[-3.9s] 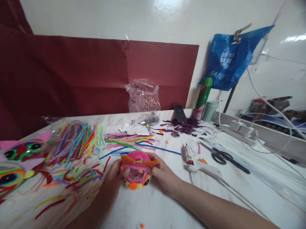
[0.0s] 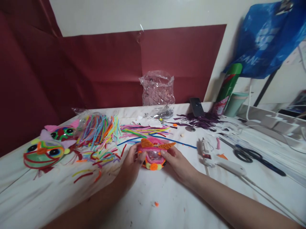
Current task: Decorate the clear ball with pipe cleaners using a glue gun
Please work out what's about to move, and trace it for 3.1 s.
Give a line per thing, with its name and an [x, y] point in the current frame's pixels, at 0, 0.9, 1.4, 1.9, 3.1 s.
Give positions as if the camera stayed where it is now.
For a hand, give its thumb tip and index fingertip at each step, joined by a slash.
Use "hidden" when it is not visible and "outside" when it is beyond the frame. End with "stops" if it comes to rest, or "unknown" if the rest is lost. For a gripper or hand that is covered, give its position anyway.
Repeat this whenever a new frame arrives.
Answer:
clear ball decorated with pink and orange pipe cleaners: [153, 155] [150, 157] [146, 152] [148, 155] [153, 161]
left hand: [147, 153]/[144, 144] [154, 164]/[143, 143] [147, 151]/[142, 140] [148, 152]/[143, 143] [154, 165]/[146, 146]
right hand: [160, 150]/[156, 143] [160, 151]/[155, 143] [159, 144]/[160, 138] [222, 162]/[223, 164] [176, 145]/[180, 149]

